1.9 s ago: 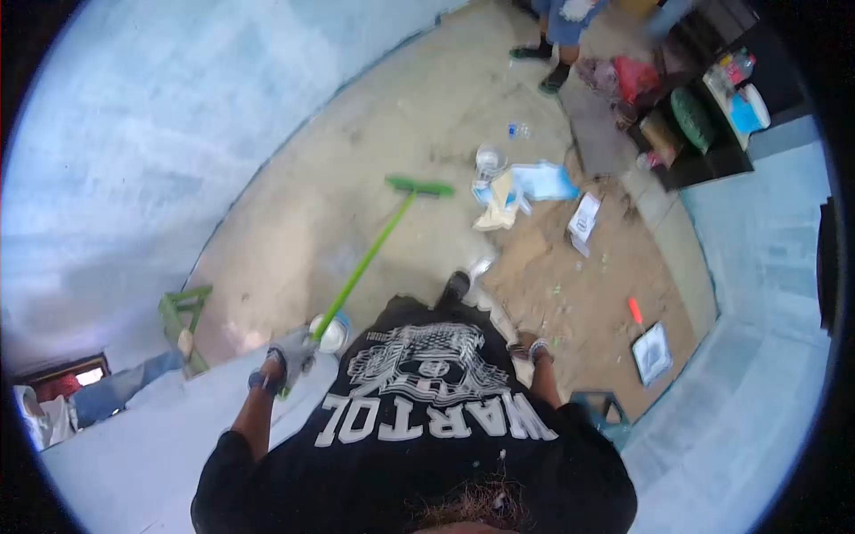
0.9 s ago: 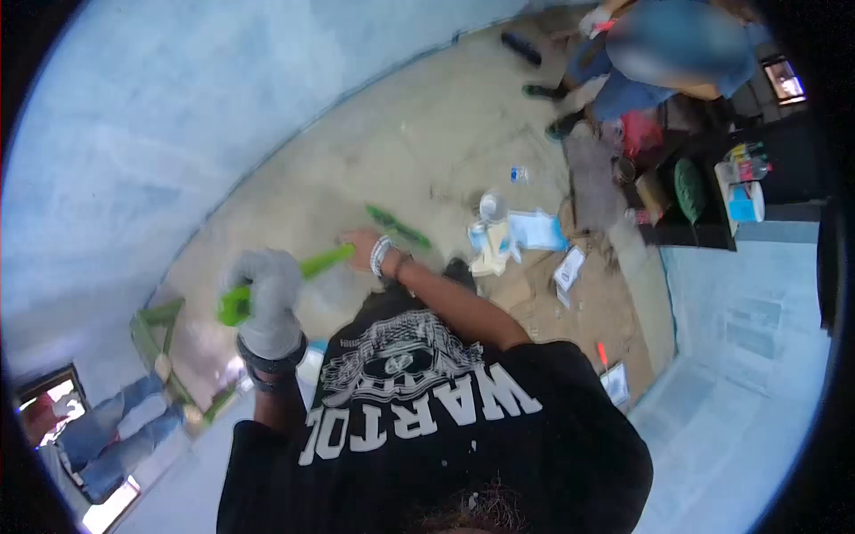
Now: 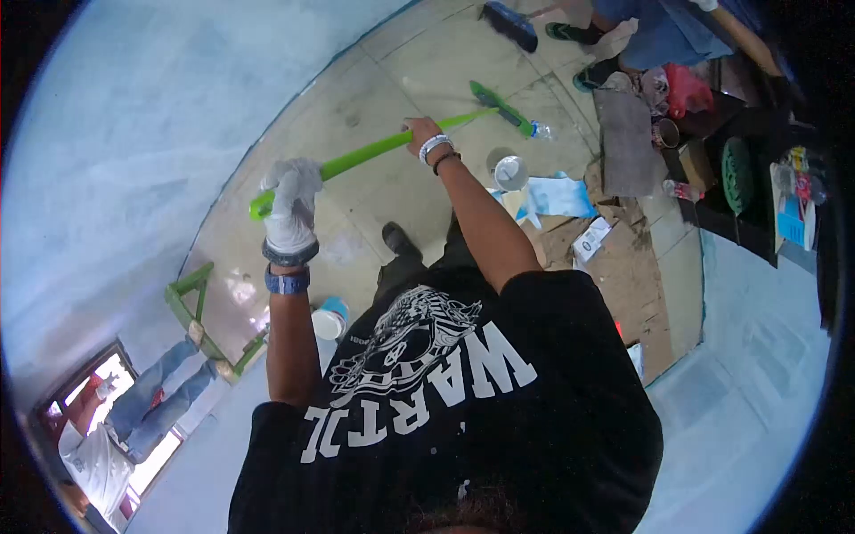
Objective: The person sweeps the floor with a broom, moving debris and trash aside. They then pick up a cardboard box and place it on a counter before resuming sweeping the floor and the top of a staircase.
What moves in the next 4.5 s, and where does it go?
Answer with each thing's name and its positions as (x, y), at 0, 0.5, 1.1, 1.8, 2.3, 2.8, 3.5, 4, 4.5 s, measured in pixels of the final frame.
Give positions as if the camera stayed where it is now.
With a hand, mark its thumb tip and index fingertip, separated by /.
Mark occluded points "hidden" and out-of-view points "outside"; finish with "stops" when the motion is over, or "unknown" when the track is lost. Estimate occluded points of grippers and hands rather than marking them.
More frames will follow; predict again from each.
green broom: (394, 142) (427, 155) (445, 147) (479, 164) (521, 147) (560, 142) (593, 99) (593, 98) (592, 119)
left hand: (294, 178)/(290, 192) (359, 190)/(344, 211) (407, 153)/(394, 174) (230, 299)/(222, 301) (363, 340)/(342, 338) (672, 316)/(691, 295) unknown
right hand: (407, 138)/(403, 132) (423, 155)/(419, 149) (448, 146)/(443, 135) (464, 165)/(468, 157) (508, 145)/(515, 139) (549, 142)/(554, 136) (577, 99)/(580, 97) (575, 104)/(577, 99) (574, 124)/(576, 118)

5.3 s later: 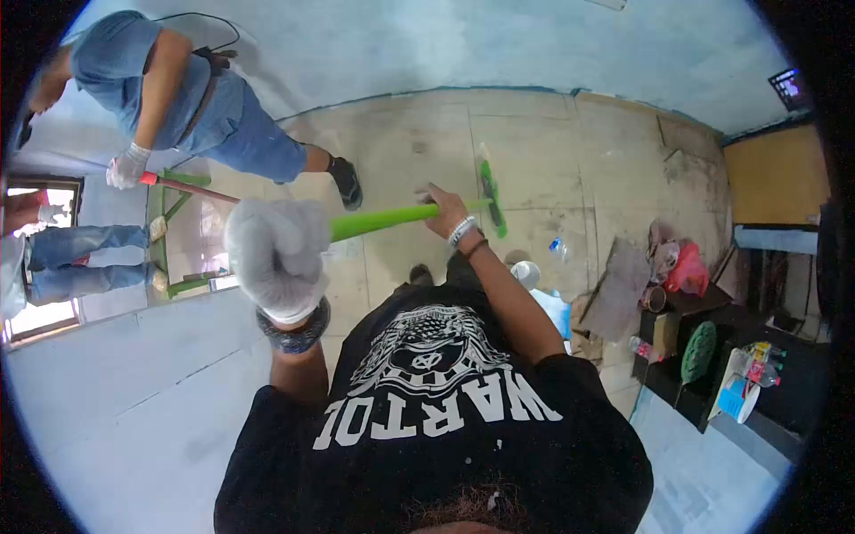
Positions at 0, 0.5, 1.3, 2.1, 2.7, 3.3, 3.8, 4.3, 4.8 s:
green broom: (417, 212) (449, 84) (541, 130) (537, 156) (586, 192) (571, 151) (551, 142) (549, 164) (558, 167)
small clear plastic bottle with blue label: (558, 248) (558, 248) (558, 248) (558, 248) (619, 224) (637, 208) stops
left hand: (260, 232)/(284, 252) outside (528, 29)/(526, 52) (515, 73)/(505, 102) (585, 114)/(576, 137) (579, 64)/(562, 91) (529, 41)/(526, 63) (541, 96)/(541, 99) (532, 126)/(521, 132)
right hand: (425, 211)/(421, 197) (429, 118)/(428, 114) (512, 169)/(512, 161) (510, 190)/(511, 181) (564, 219)/(564, 217) (527, 177)/(529, 169) (520, 176)/(520, 169) (515, 192)/(518, 188) (541, 186)/(542, 184)

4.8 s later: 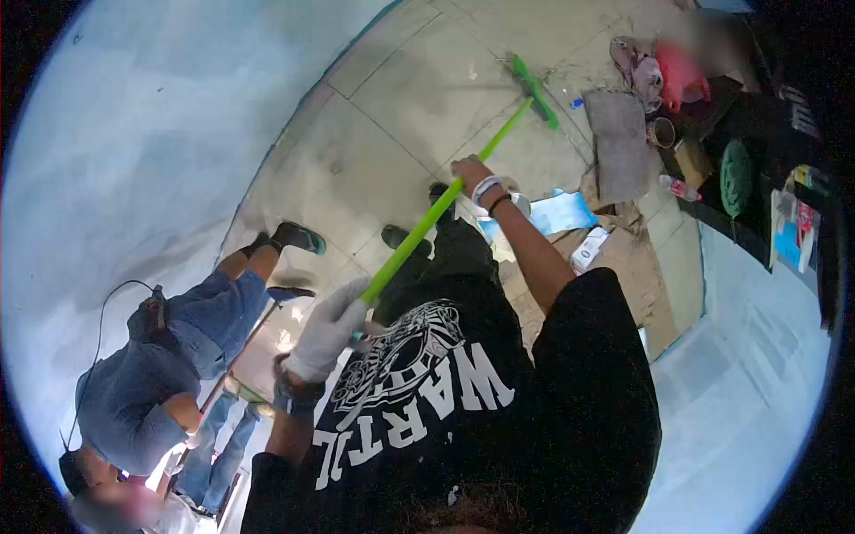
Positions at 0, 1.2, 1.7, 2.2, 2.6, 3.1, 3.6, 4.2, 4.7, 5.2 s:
green broom: (452, 192) (497, 146) (462, 160) (229, 240) (184, 281) (173, 225) (174, 210) (166, 151) (230, 32) outside
small clear plastic bottle with blue label: (577, 103) (584, 86) (604, 57) stops
left hand: (365, 303)/(366, 287) (449, 200)/(458, 192) (401, 231)/(409, 218) (143, 392)/(151, 357) (131, 335)/(139, 338) (94, 294)/(106, 305) (90, 287)/(101, 302) (74, 176)/(81, 164) unknown
right hand: (456, 179)/(456, 173) (495, 137)/(497, 135) (462, 153)/(467, 144) (274, 207)/(280, 203) (211, 270)/(217, 263) (217, 208)/(220, 203) (219, 200)/(218, 194) (209, 148)/(213, 145) (250, 79)/(255, 78) (358, 19)/(358, 13)

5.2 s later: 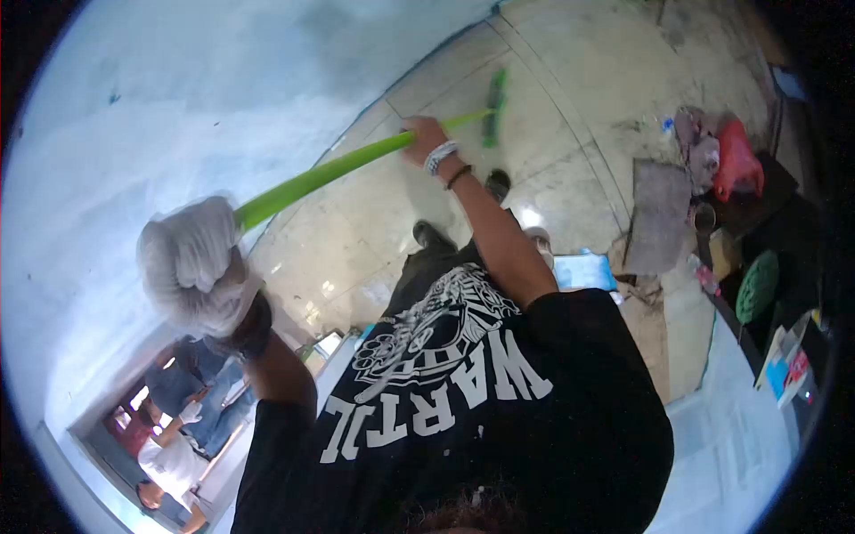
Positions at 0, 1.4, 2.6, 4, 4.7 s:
green broom: (394, 143) (528, 188) (654, 183) (659, 112) (781, 90)
left hand: (163, 237)/(190, 276) (405, 331)/(399, 339) (728, 88)/(702, 95) (767, 95)/(761, 77) unknown
right hand: (403, 142)/(404, 133) (504, 185)/(506, 178) (615, 185)/(617, 191) (595, 110)/(596, 118) (733, 80)/(730, 86)

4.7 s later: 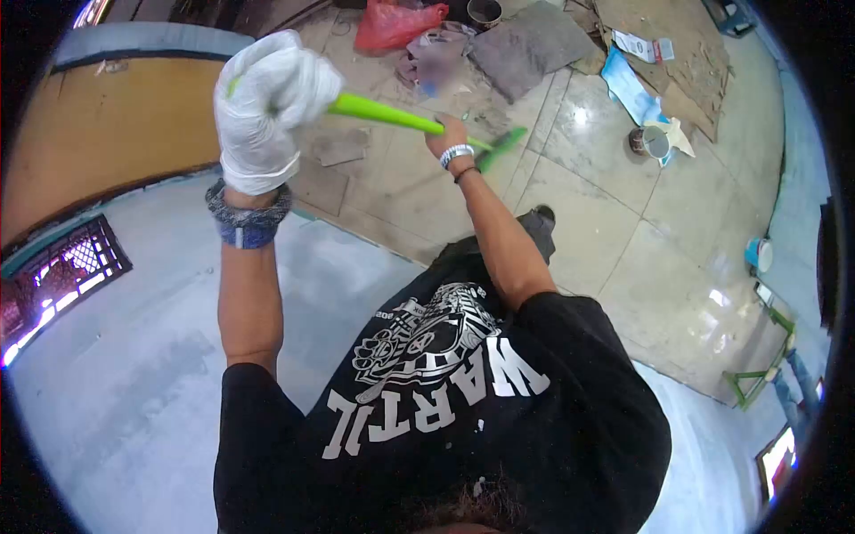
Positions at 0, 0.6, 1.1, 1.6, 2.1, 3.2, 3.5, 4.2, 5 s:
green broom: (421, 124) (412, 132) (452, 130) (409, 107) (342, 121) (219, 194) (225, 201) (242, 192) (211, 165)
left hand: (290, 55)/(272, 100) (298, 38)/(278, 83) (276, 57)/(260, 107) (240, 49)/(235, 91) (191, 155)/(198, 187) (120, 219)/(127, 227) (103, 226)/(113, 235) (129, 203)/(140, 213) (148, 192)/(146, 200)
right hand: (426, 131)/(433, 129) (416, 143)/(421, 139) (466, 147)/(472, 142) (419, 125)/(425, 119) (372, 121)/(373, 116) (266, 211)/(266, 206) (278, 220)/(278, 216) (292, 212)/(293, 208) (244, 169)/(251, 162)

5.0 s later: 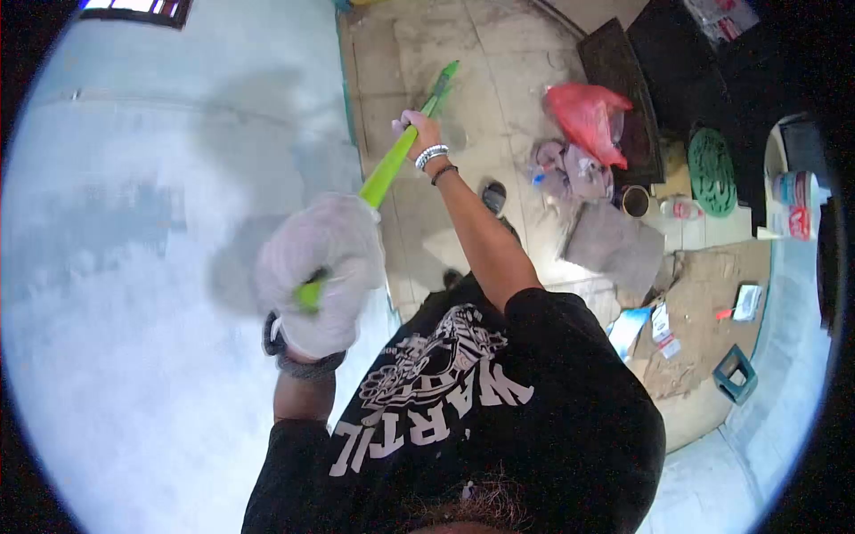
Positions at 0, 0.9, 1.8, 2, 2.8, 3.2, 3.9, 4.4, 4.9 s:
green broom: (402, 146) outside outside outside outside outside outside outside outside
left hand: (375, 266)/(359, 271) outside outside outside outside outside outside outside outside
right hand: (394, 124)/(407, 127) (440, 20)/(443, 17) outside outside outside outside outside outside outside

